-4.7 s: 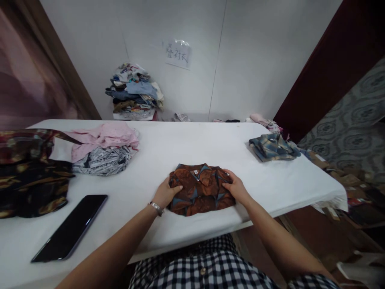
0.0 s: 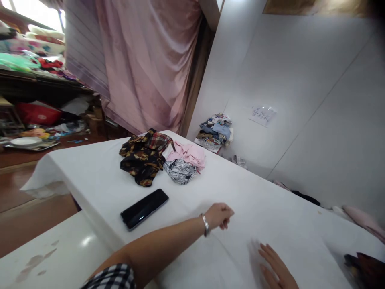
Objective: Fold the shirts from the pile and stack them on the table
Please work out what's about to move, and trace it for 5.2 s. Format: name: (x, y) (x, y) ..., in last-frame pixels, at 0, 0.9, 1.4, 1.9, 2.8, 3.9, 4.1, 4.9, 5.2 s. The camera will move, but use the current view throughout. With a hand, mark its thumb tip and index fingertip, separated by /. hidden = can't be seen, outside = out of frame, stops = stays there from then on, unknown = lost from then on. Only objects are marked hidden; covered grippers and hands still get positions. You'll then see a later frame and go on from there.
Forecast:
pink dotted shirt: (189, 153) (186, 151) hidden hidden (242, 217) (229, 202) (236, 213) (261, 232) (238, 217)
left hand: (231, 212)/(231, 215) (198, 155)/(195, 158) unknown
right hand: (261, 272)/(263, 254) (238, 256)/(239, 240) (240, 253)/(239, 239) (268, 246)/(276, 235) (264, 249)/(267, 231) (235, 205)/(236, 196) (260, 210)/(257, 212) outside outside

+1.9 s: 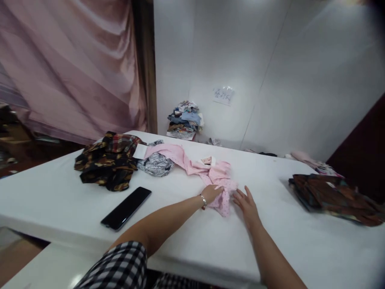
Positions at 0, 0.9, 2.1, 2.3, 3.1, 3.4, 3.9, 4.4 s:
pink dotted shirt: hidden (217, 181) (205, 175) (213, 180) (230, 185) (212, 181) (211, 186) (217, 188)
right hand: (240, 194)/(246, 185) (239, 198)/(240, 186) (214, 177)/(213, 170) (233, 173)/(232, 176) (263, 208)/(262, 212) (249, 229)/(248, 231) (253, 188)/(260, 186) (280, 195)/(282, 196)

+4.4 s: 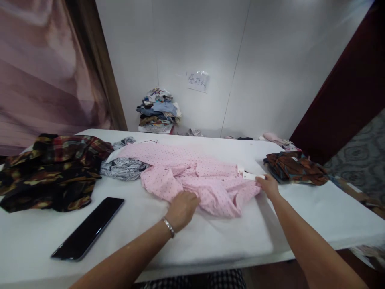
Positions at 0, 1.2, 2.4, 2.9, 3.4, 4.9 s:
pink dotted shirt: (199, 183) (209, 186) (216, 183) (217, 184) (214, 187) (202, 187)
left hand: (195, 202)/(199, 205) (180, 152)/(179, 153) (160, 200)/(158, 204) (183, 177)/(181, 179) (168, 178)/(164, 169) (177, 175)/(174, 170)
right hand: (257, 176)/(258, 177) (241, 166)/(242, 170) (246, 215)/(237, 208) (235, 223)/(221, 211) (225, 238)/(220, 231) (250, 157)/(246, 163)

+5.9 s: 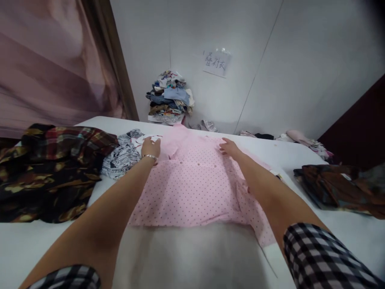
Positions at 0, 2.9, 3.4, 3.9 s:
pink dotted shirt: (194, 178) (219, 169) (230, 191) (225, 189)
left hand: (161, 139)/(156, 137) (157, 163)/(155, 163) (164, 187)/(160, 189) (160, 182)/(155, 186)
right hand: (220, 143)/(223, 138) (299, 196)/(299, 198) (324, 217)/(327, 223) (318, 211)/(324, 221)

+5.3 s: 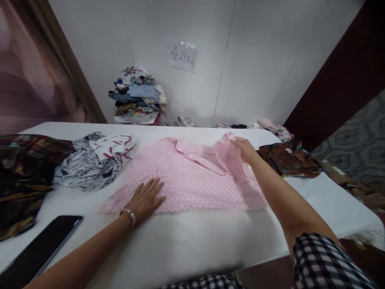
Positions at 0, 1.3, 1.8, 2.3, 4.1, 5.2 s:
left hand: (163, 197)/(163, 183) (156, 187)/(163, 182) (164, 205)/(170, 191) (139, 181)/(135, 187) (129, 179)/(128, 181) (158, 187)/(157, 178)

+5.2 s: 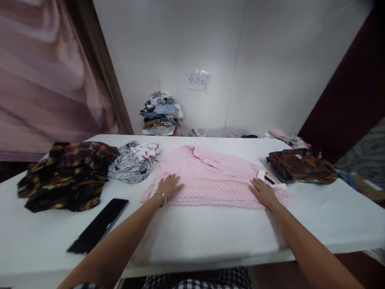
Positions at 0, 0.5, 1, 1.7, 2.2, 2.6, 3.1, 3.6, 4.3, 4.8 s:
pink dotted shirt: (208, 178) (212, 180) (215, 181) (213, 180) (211, 181) (205, 178) (203, 180) stops
left hand: (180, 184)/(179, 177) (162, 176)/(161, 177) (181, 175)/(179, 176) (175, 175)/(173, 171) (156, 173)/(151, 175) (157, 176)/(155, 175) (177, 181)/(174, 174) stops
right hand: (251, 187)/(250, 181) (252, 187)/(251, 181) (252, 188)/(252, 182) (252, 188)/(253, 182) (252, 188)/(253, 183) (251, 186)/(251, 181) (249, 178)/(249, 172) (199, 158)/(203, 152) (206, 139)/(208, 144) (202, 161)/(205, 164)

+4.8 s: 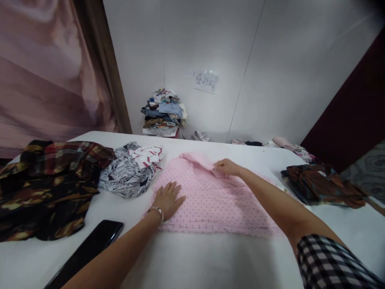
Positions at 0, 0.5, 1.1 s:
pink dotted shirt: (214, 197) (214, 197) (220, 191)
right hand: (215, 173)/(218, 176) (193, 164)/(195, 162) (223, 127)/(223, 129)

